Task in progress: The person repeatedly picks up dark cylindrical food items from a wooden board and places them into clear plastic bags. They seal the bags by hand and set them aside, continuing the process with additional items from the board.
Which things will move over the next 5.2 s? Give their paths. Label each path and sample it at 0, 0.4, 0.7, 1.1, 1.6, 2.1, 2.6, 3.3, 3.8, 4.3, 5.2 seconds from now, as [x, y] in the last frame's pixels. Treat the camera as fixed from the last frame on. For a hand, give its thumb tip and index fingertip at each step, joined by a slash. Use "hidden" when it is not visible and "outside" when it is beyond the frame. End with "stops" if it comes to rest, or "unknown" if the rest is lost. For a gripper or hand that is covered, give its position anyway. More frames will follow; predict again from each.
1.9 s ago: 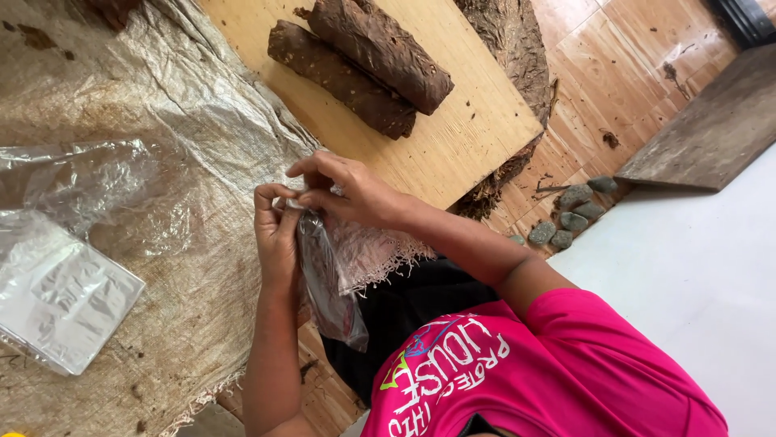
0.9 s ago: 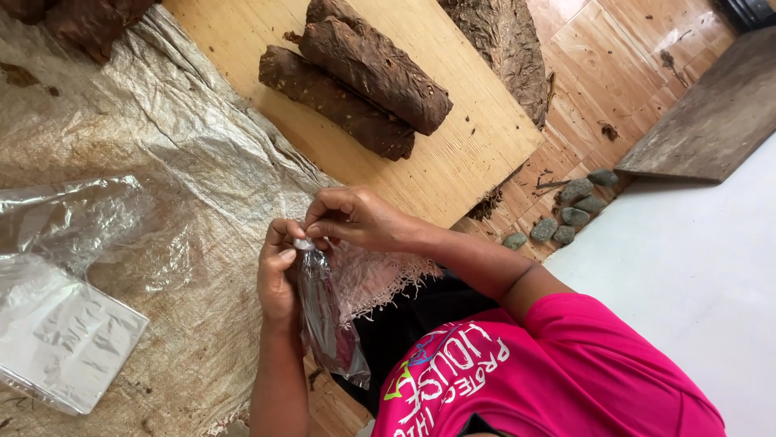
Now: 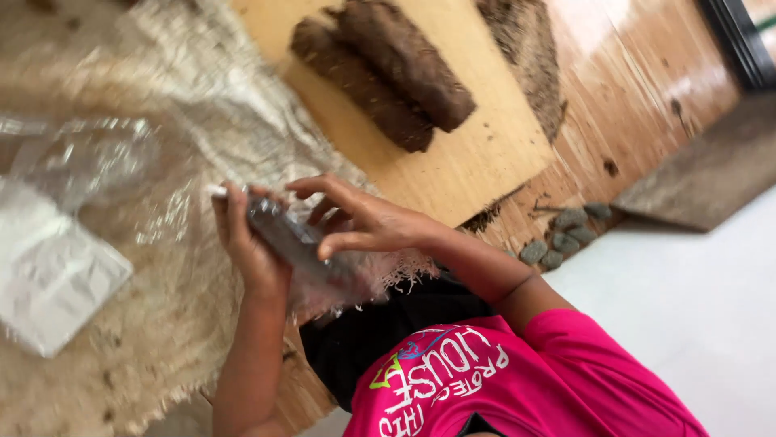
dark leaf roll wrapped in clear plastic: [295, 240] [304, 233] [304, 235] [320, 236] [324, 207] [260, 171] [324, 216] [302, 198] [291, 175] [326, 187] [324, 237]
left hand: [236, 190]/[237, 191] [193, 198]/[218, 161] [222, 193]/[219, 192] [280, 227]/[265, 194] [281, 239]/[262, 198] [230, 207]/[207, 190] [288, 245]/[274, 207] [269, 222]/[252, 203] [264, 216]/[241, 209] [296, 239]/[272, 219] [359, 235]/[329, 195]
right hand: [318, 255]/[293, 187] [318, 257]/[285, 197] [320, 253]/[287, 202] [340, 250]/[306, 188] [375, 152]/[377, 165] [363, 170]/[363, 146] [380, 157]/[374, 165] [362, 192]/[363, 128] [373, 162]/[372, 146] [384, 172]/[396, 174] [374, 225]/[386, 222]

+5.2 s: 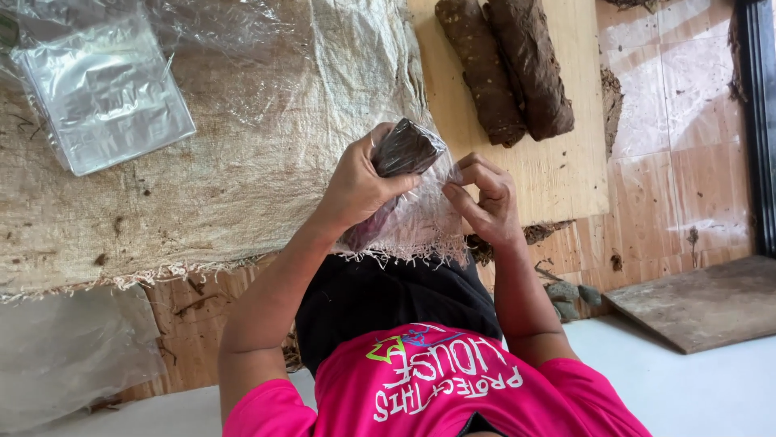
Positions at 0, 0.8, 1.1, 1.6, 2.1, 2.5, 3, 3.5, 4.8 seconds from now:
dark leaf roll wrapped in clear plastic: [390, 176] [450, 220] [438, 228] [384, 174] [372, 164] [366, 174] [351, 196] [365, 167] [440, 185]
left hand: [426, 187]/[417, 139] [447, 226]/[440, 176] [438, 210]/[437, 184] [303, 133]/[330, 117] [294, 127]/[316, 110] [312, 144]/[306, 112] [322, 173]/[318, 153] [311, 151]/[300, 133] [424, 224]/[412, 162]
right hand: [440, 186]/[450, 189] [477, 201]/[482, 199] [458, 202]/[462, 194] [412, 254]/[423, 163] [405, 217]/[407, 173] [398, 222]/[397, 195] [385, 224]/[382, 194] [402, 217]/[399, 186] [416, 219]/[416, 186]

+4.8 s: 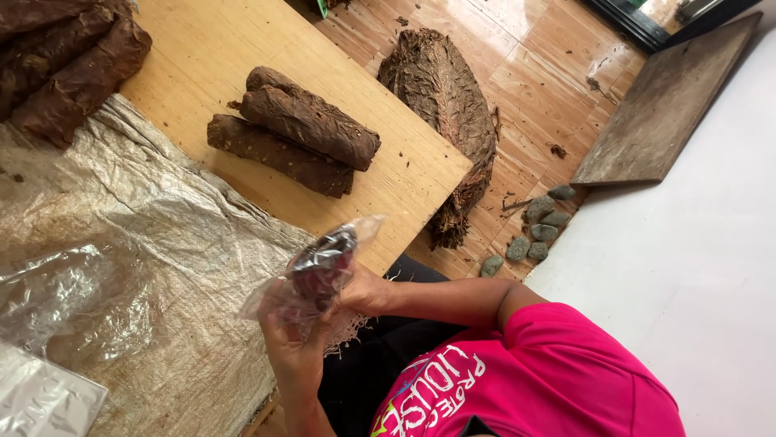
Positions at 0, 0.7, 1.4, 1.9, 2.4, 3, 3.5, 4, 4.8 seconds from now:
dark leaf roll wrapped in clear plastic: [318, 274] [271, 277] [286, 266] [313, 318] hidden hidden hidden hidden hidden
clear plastic bag: [73, 294] [73, 294] [73, 294] [73, 294] [73, 294] [73, 294] [73, 294] [43, 304] [10, 344]
left hand: [330, 314]/[278, 281] [214, 345]/[176, 335] [252, 321]/[174, 296] [299, 340]/[276, 299] outside [51, 297]/[40, 296] [15, 346]/outside [35, 329]/[35, 322] outside
right hand: [321, 316]/[301, 291] [319, 242]/[315, 214] [333, 231]/[341, 206] [364, 189]/[331, 190] [349, 200]/[330, 220] [334, 220]/[325, 239] [330, 228]/[326, 247] [328, 234]/[326, 250] [231, 331]/[216, 328]

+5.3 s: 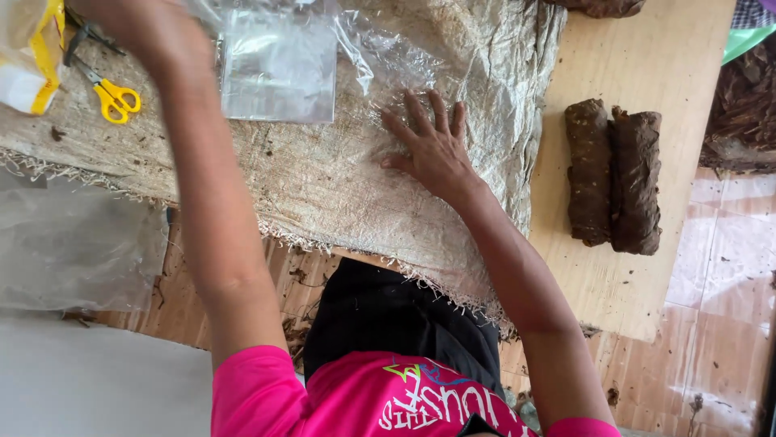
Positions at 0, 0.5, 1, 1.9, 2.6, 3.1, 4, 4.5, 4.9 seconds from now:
dark brown leaf roll: [637, 182] [637, 182] [637, 182] [637, 182] [640, 168] [603, 216] [543, 246] [528, 234] [520, 235]
clear plastic bag: [384, 48] [377, 48] [388, 103] [481, 137] [537, 114] [485, 126] [633, 127] [616, 119] [545, 141]
right hand: [383, 160]/[384, 108] [391, 167]/[389, 103] [500, 129]/[485, 122] [525, 183]/[524, 185] [602, 187]/[662, 167] [613, 248]/[628, 217] [561, 262]/[549, 228] [555, 258]/[529, 234] [538, 255]/[544, 209]

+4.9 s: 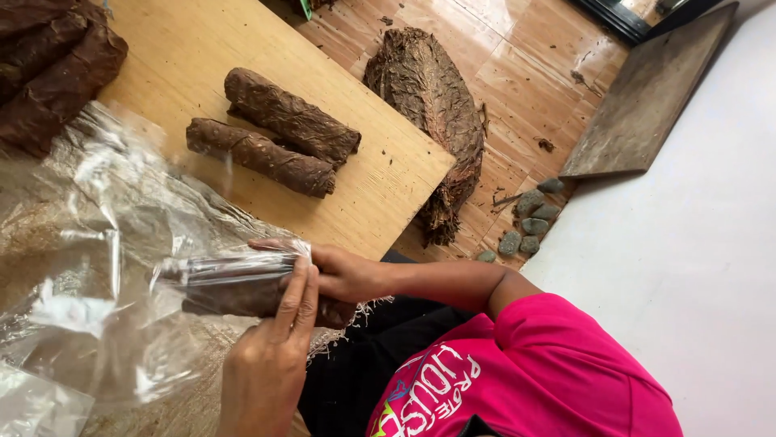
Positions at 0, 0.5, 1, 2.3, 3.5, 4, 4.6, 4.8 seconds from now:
dark brown leaf roll: [262, 289] [257, 281] [253, 262] [266, 270] [271, 311] [265, 315] [276, 303] [278, 301]
clear plastic bag: [133, 273] [153, 284] [179, 253] [248, 277] [255, 311] [267, 307] [280, 280] [279, 278]
left hand: [284, 325]/[308, 269] [289, 342]/[327, 284] [316, 323]/[344, 288] [170, 318]/[158, 328] [163, 379]/[108, 297] [192, 308]/[195, 304] [232, 310]/[151, 306] [256, 292]/[203, 282]
right hand: [289, 279]/[255, 246] [287, 279]/[261, 247] [283, 264]/[275, 244] [299, 271]/[272, 240] [313, 311]/[282, 293] [312, 311]/[287, 288] [301, 283]/[278, 256] [284, 296]/[261, 258]

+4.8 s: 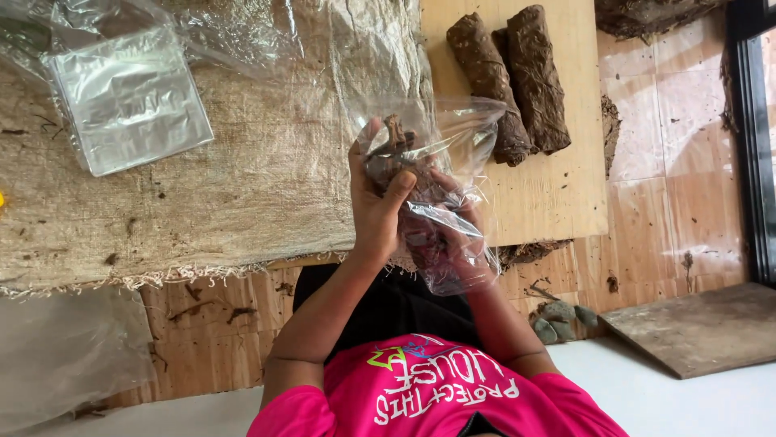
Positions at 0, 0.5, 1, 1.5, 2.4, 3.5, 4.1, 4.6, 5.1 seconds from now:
dark brown leaf roll: [415, 200] [424, 192] [404, 200] [426, 200] [430, 199] [412, 164] [293, 122] [343, 133] [508, 184]
clear plastic bag: [432, 185] [438, 180] [413, 174] [428, 180] [442, 188] [435, 168] [360, 132] [409, 144] [566, 169]
left hand: [405, 178]/[370, 132] [412, 184]/[354, 122] [390, 137]/[380, 123] [400, 189]/[390, 149] [439, 177]/[414, 127] [448, 184]/[435, 171] [305, 126]/[308, 101] [327, 133]/[342, 110] [409, 251]/[368, 143]
right hand: [430, 201]/[435, 158] [447, 195]/[452, 170] [426, 221]/[431, 200] [443, 209]/[439, 180] [424, 199]/[440, 163] [425, 190]/[440, 153] [479, 218]/[508, 143] [447, 192]/[469, 140] [655, 161]/[641, 133]

